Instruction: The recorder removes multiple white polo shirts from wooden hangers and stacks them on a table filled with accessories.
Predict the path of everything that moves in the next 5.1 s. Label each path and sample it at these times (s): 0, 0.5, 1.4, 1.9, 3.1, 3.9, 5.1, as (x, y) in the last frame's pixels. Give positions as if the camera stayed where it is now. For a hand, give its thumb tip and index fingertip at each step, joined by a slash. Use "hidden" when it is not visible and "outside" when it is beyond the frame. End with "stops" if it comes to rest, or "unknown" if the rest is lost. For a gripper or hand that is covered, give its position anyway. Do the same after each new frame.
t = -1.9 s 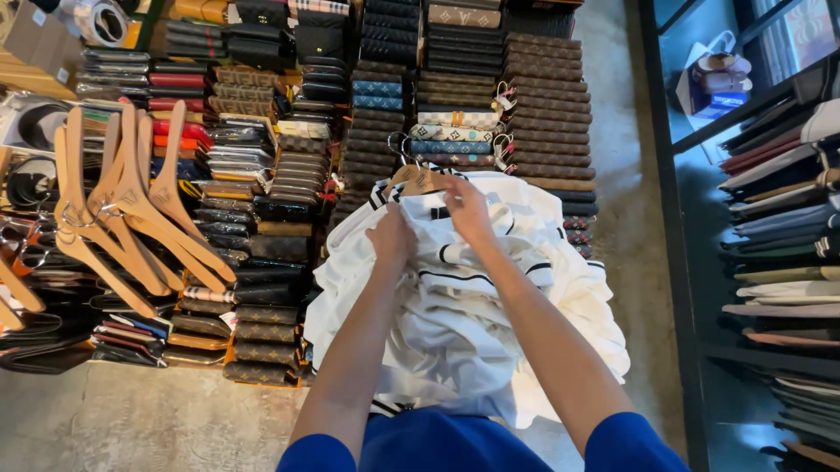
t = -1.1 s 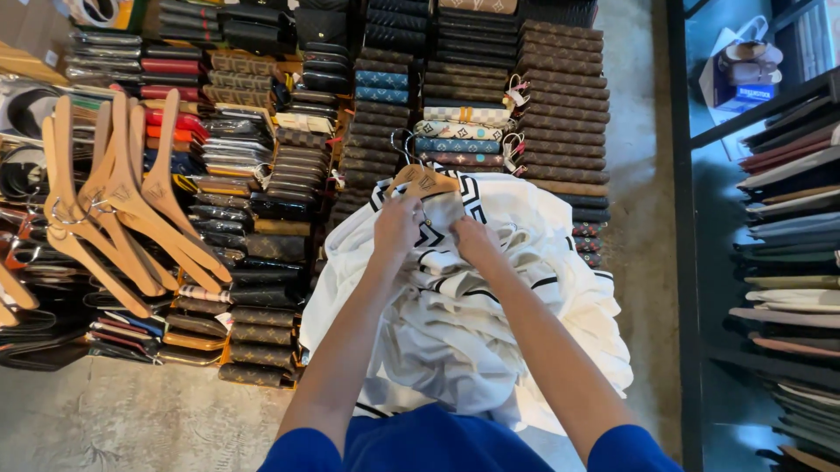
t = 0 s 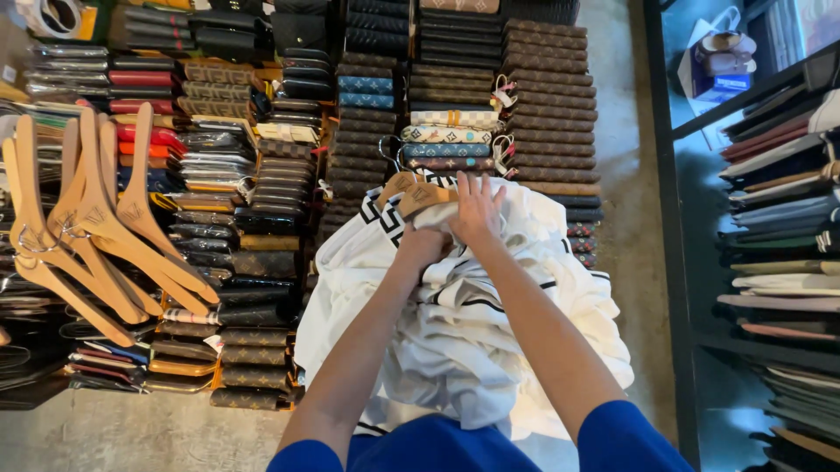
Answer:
wooden hanger: (423, 198) (427, 203) (426, 207) (436, 206) (478, 181) (380, 99) outside
white polo shirt with black patterned collar: (453, 249) (446, 246) (456, 241) (467, 238) (423, 277) stops
left hand: (447, 249)/(445, 246) (426, 212)/(413, 196) (426, 197)/(427, 199) (438, 214)/(445, 198) (528, 210)/(543, 189) (354, 181)/(362, 180) (16, 301)/(5, 297)
right hand: (450, 218)/(461, 176) (470, 217)/(461, 199) (502, 203)/(503, 189) (501, 224)/(499, 189) (482, 189)/(494, 162) (346, 159)/(359, 145) (7, 303)/(7, 272)

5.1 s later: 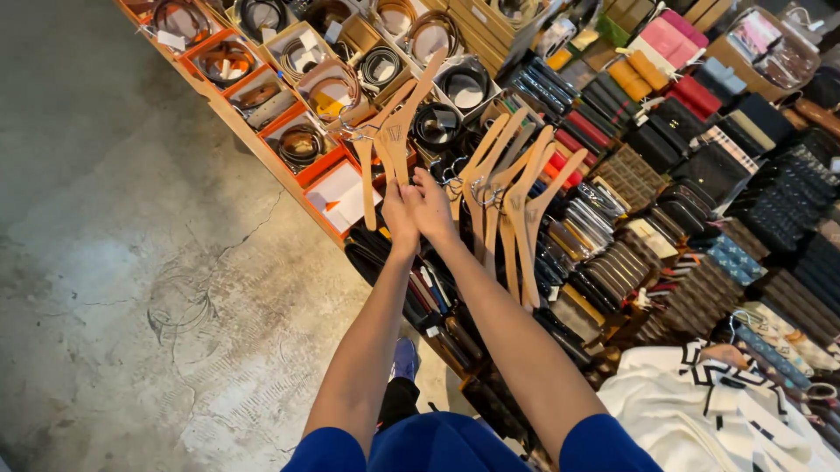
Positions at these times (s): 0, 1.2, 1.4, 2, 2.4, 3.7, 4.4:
wooden hanger: (394, 134) (361, 89) stops
wooden hanger: (722, 354) (722, 354) (722, 354) (722, 354) (722, 354) (722, 354) (739, 323)
white polo shirt with black patterned collar: (709, 420) (709, 420) (709, 420) (657, 396) (643, 419) (611, 436) (611, 436)
white polo shirt with black patterned collar: (557, 294) (557, 294) (557, 294) (557, 294) (607, 324) (627, 358) (644, 363)
left hand: (413, 187)/(399, 176) (624, 247)/(624, 227) (657, 281)/(666, 262) (637, 312)/(624, 303) (684, 387)/(672, 382) (661, 342)/(658, 347) (660, 314)/(664, 296)
right hand: (410, 184)/(419, 165) (629, 243)/(635, 223) (667, 281)/(674, 264) (708, 334)/(721, 315) (689, 337)/(683, 329) (663, 355)/(659, 354) (692, 341)/(729, 314)

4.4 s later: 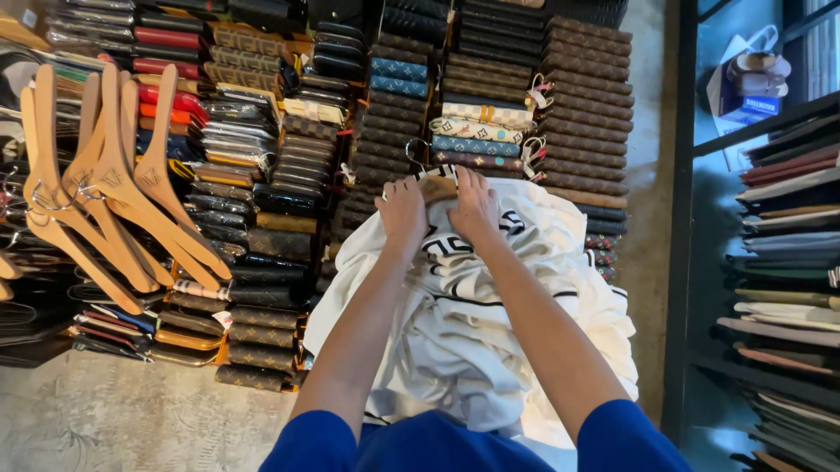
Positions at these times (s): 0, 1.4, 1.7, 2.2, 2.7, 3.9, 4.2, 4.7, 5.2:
wooden hanger: (437, 187) (426, 224) (441, 232) (441, 229) (483, 230) (273, 184) (84, 222) outside outside
white polo shirt with black patterned collar: (446, 249) (465, 266) (487, 274) (493, 276) (485, 277) (416, 339) stops
left hand: (417, 204)/(409, 185) (413, 205)/(388, 187) (496, 230)/(500, 221) (479, 228)/(499, 222) (509, 220)/(525, 200) (337, 227)/(316, 199) (216, 257)/(195, 234) (10, 284)/(5, 270) (14, 263)/outside
right hand: (449, 212)/(458, 167) (523, 233)/(527, 217) (524, 234)/(523, 214) (535, 233)/(536, 212) (512, 243)/(515, 216) (305, 209)/(333, 170) (200, 229)/(224, 186) (19, 279)/(35, 233) outside/(5, 244)

